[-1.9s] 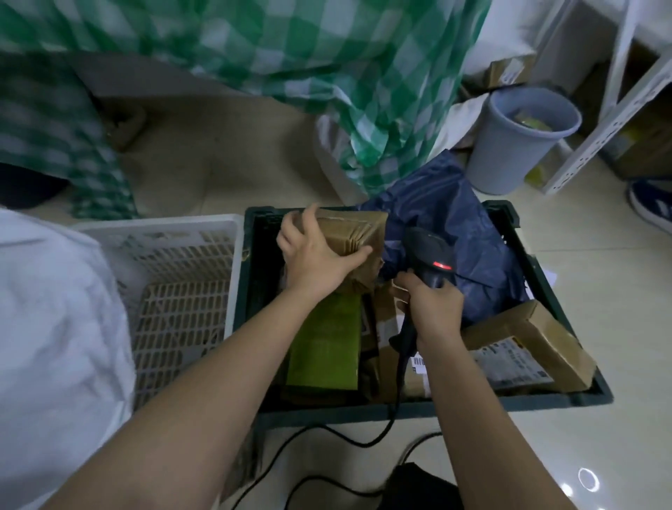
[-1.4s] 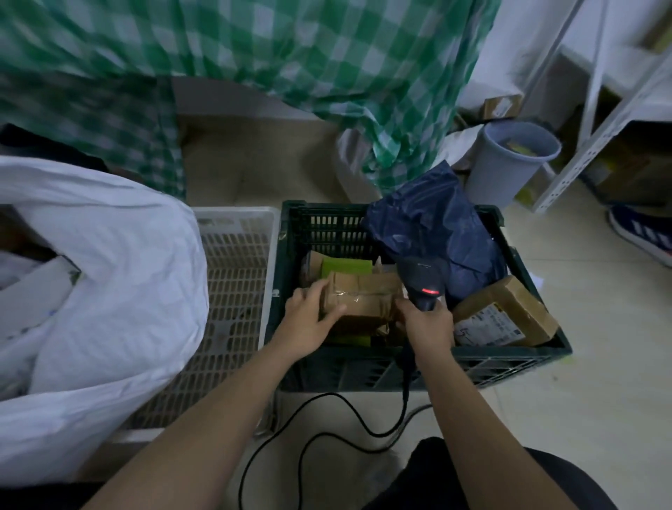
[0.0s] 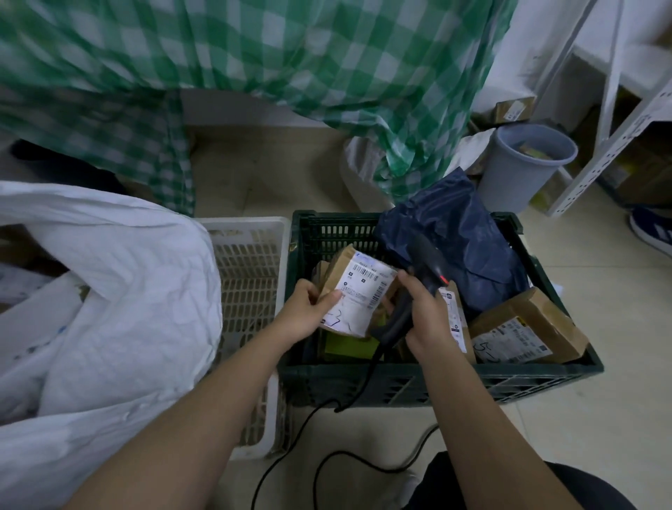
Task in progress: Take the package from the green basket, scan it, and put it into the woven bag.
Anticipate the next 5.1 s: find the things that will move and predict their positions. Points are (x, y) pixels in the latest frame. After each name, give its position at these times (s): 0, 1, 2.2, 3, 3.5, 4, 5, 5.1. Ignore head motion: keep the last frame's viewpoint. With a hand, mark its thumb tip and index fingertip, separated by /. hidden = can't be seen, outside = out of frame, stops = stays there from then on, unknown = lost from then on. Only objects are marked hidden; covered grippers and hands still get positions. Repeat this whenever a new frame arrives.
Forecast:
black barcode scanner: (417, 282) (171, 314) (21, 297) (447, 319) (477, 297) (456, 288) (323, 389) (320, 382)
taped brown cardboard box: (357, 291) (79, 283) outside hidden hidden hidden hidden hidden
green wrapped package: (350, 344) (350, 344) (350, 344) (350, 344) (357, 307) (356, 289) (265, 383) (261, 382)
left hand: (338, 288)/(321, 292) (40, 319)/(18, 288) outside (316, 285)/(309, 261) (385, 330)/(346, 294) (381, 314)/(335, 266) (248, 404)/(233, 364) (258, 427)/(235, 367)
right hand: (396, 275)/(398, 274) (145, 348)/(154, 369) outside/(7, 342) (418, 328)/(425, 336) (456, 302)/(459, 304) (434, 290)/(438, 293) (285, 398)/(292, 387) (283, 394)/(290, 381)

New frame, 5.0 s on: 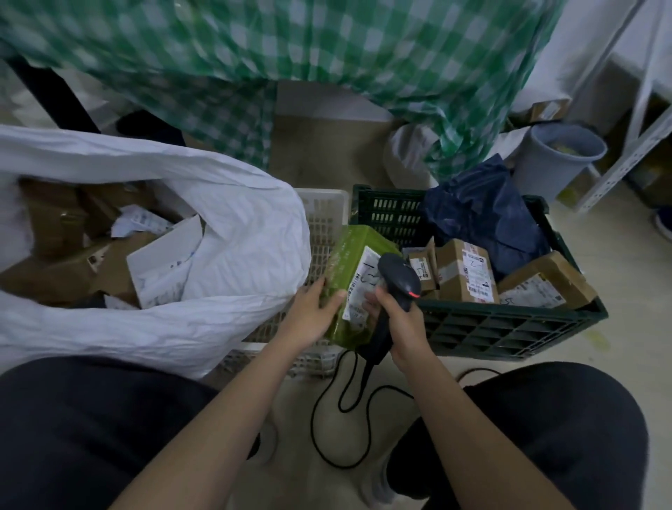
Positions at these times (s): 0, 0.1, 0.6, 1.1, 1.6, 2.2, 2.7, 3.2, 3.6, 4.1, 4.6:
black barcode scanner: (397, 291) (393, 288) (419, 265) (405, 230) (413, 231) (426, 246) (383, 235) (297, 257) (278, 260) (262, 219) (324, 233)
green wrapped package: (357, 284) (354, 283) (353, 291) (360, 267) (367, 251) (368, 264) (325, 254) (245, 239) (240, 237) (139, 156) (52, 285)
left hand: (350, 291)/(329, 276) (358, 304)/(331, 277) (340, 285)/(335, 257) (369, 241)/(371, 215) (353, 228)/(336, 204) (363, 223)/(333, 201) (298, 226)/(272, 211) (176, 224)/(152, 210) (160, 225)/(132, 211) (86, 188)/(17, 113) (205, 210)/(198, 195)
right hand: (371, 294)/(373, 291) (368, 292)/(370, 289) (401, 273)/(406, 269) (390, 243)/(401, 232) (402, 244)/(408, 245) (401, 251)/(412, 250) (362, 246)/(369, 253) (288, 284)/(308, 295) (274, 294)/(296, 300) (249, 243)/(259, 249) (314, 259)/(316, 261)

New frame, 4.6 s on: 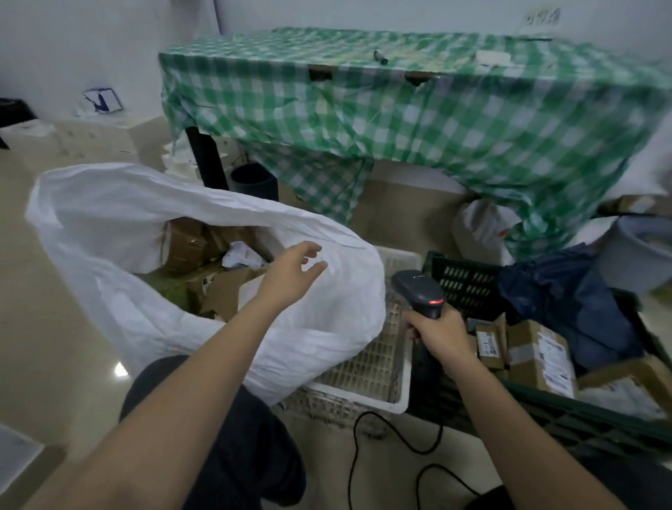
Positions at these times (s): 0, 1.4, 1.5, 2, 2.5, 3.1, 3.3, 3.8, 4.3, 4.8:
black barcode scanner: (421, 299) (566, 334) (566, 334) (556, 334) (518, 320) (496, 331) (491, 340) (509, 336) (476, 320) (414, 328)
small narrow cardboard box: (488, 345) (499, 347) (499, 348) (498, 352) (475, 297) (459, 336) (456, 343) (452, 342) (405, 305) (350, 279)
left hand: (326, 262)/(320, 249) (504, 356)/(485, 324) (514, 354)/(492, 328) (505, 339)/(490, 326) (470, 295)/(449, 278) (448, 363)/(454, 313) (457, 371)/(457, 320) (441, 332)/(421, 317) (385, 306)/(368, 290) (335, 282)/(319, 268)
right hand: (407, 320)/(411, 322) (547, 337)/(549, 341) (548, 338)/(552, 341) (540, 336)/(539, 344) (507, 327)/(512, 325) (463, 323)/(488, 327) (451, 329)/(484, 336) (481, 339)/(491, 336) (466, 327)/(467, 334) (400, 344)/(418, 361)

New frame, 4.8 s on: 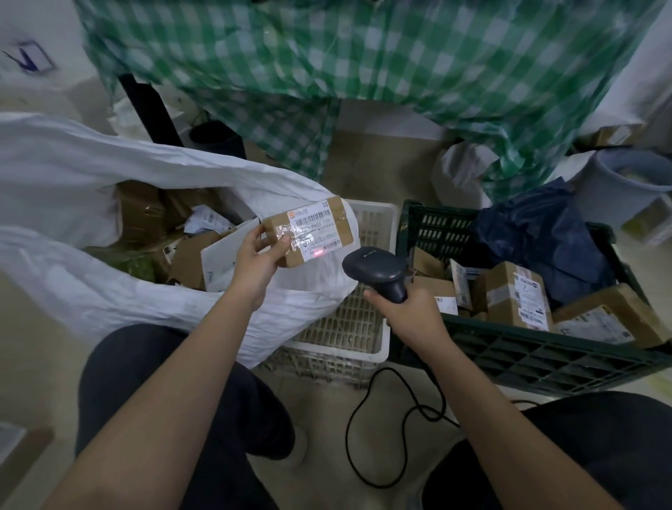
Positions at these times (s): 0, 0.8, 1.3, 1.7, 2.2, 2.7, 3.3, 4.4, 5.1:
black barcode scanner: (380, 276) (339, 233) (404, 253) (530, 267) (521, 253) (510, 258) (504, 246) (411, 272) (378, 288)
small narrow cardboard box: (309, 230) (211, 191) (157, 227) stops
flat tan envelope: (460, 284) (460, 284) (460, 284) (460, 284) (453, 292) (451, 297) (434, 260) (357, 270) (345, 251)
left hand: (293, 236)/(277, 223) (209, 204)/(176, 164) (322, 222)/(314, 206) (448, 266)/(439, 251) (459, 269)/(444, 260) (455, 268)/(451, 261) (422, 245)/(422, 232) (323, 279)/(322, 277) (314, 268)/(312, 265)
right hand: (367, 293)/(385, 308) (324, 248)/(334, 261) (389, 269)/(397, 279) (512, 276)/(520, 285) (510, 261)/(513, 269) (503, 261)/(504, 266) (498, 247)/(497, 245) (403, 284)/(402, 288) (372, 300)/(377, 324)

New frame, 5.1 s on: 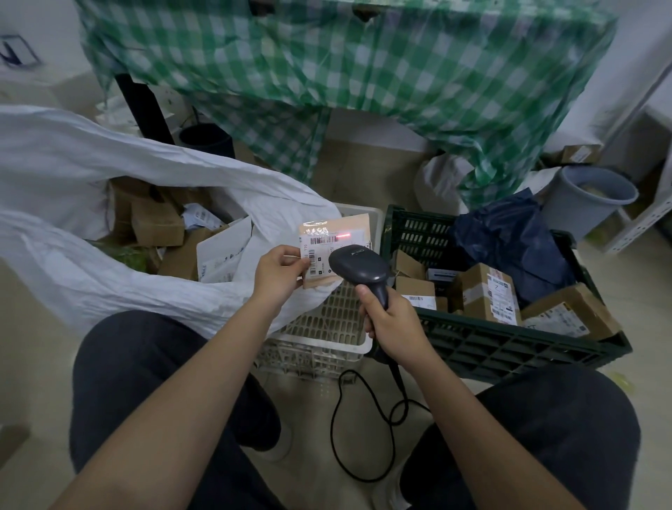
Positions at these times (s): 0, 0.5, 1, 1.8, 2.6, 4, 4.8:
black barcode scanner: (364, 276) (318, 218) (362, 221) (527, 274) (525, 257) (441, 260) (444, 277)
flat tan envelope: (334, 246) (251, 207) (205, 234) stops
cardboard box with red-and-white tape: (489, 295) (489, 295) (489, 295) (485, 297) (462, 271) (385, 295) (385, 286)
left hand: (306, 259)/(303, 257) (209, 213)/(208, 208) (254, 199)/(255, 198) (483, 281)/(471, 280) (470, 256)/(434, 231) (395, 268)/(395, 254) (361, 275)/(345, 263)
right hand: (359, 286)/(362, 308) (310, 222)/(312, 240) (359, 226)/(355, 245) (520, 268)/(514, 283) (518, 252)/(511, 264) (415, 272)/(434, 269) (425, 285)/(438, 289)

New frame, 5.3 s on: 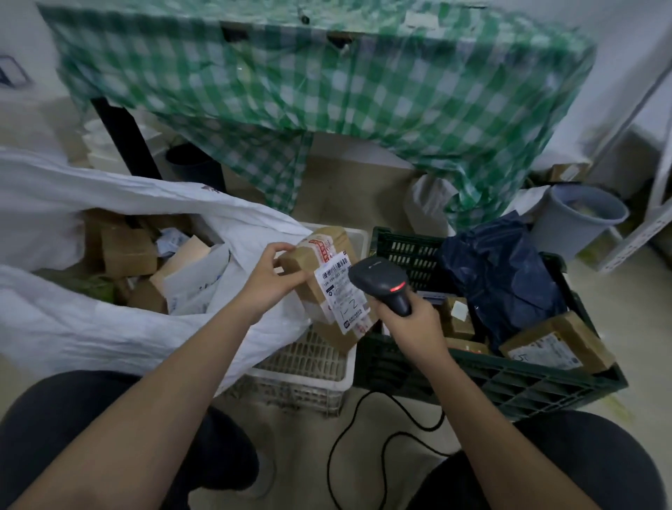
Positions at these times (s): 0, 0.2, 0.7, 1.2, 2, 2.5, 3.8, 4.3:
black barcode scanner: (383, 285) (358, 291) (346, 309) (328, 267) (286, 248) (404, 281) (469, 290) (461, 271)
cardboard box with red-and-white tape: (332, 287) (320, 292) (308, 287) (273, 266) (110, 289) (110, 289) hidden hidden
cardboard box with white and yellow label: (404, 324) (404, 324) (404, 324) (404, 324) (404, 324) (404, 324) (423, 325) (423, 279)
left hand: (311, 271)/(296, 248) (294, 268)/(284, 246) (278, 269)/(267, 246) (239, 250)/(224, 222) (151, 263)/(151, 251) (322, 269)/(322, 261) (414, 330)/(407, 309) (411, 286)/(395, 268)
right hand: (373, 303)/(381, 310) (347, 302)/(356, 313) (349, 318)/(355, 345) (328, 275)/(327, 295) (285, 247)/(282, 270) (407, 279)/(396, 301) (473, 281)/(459, 300) (470, 261)/(451, 278)

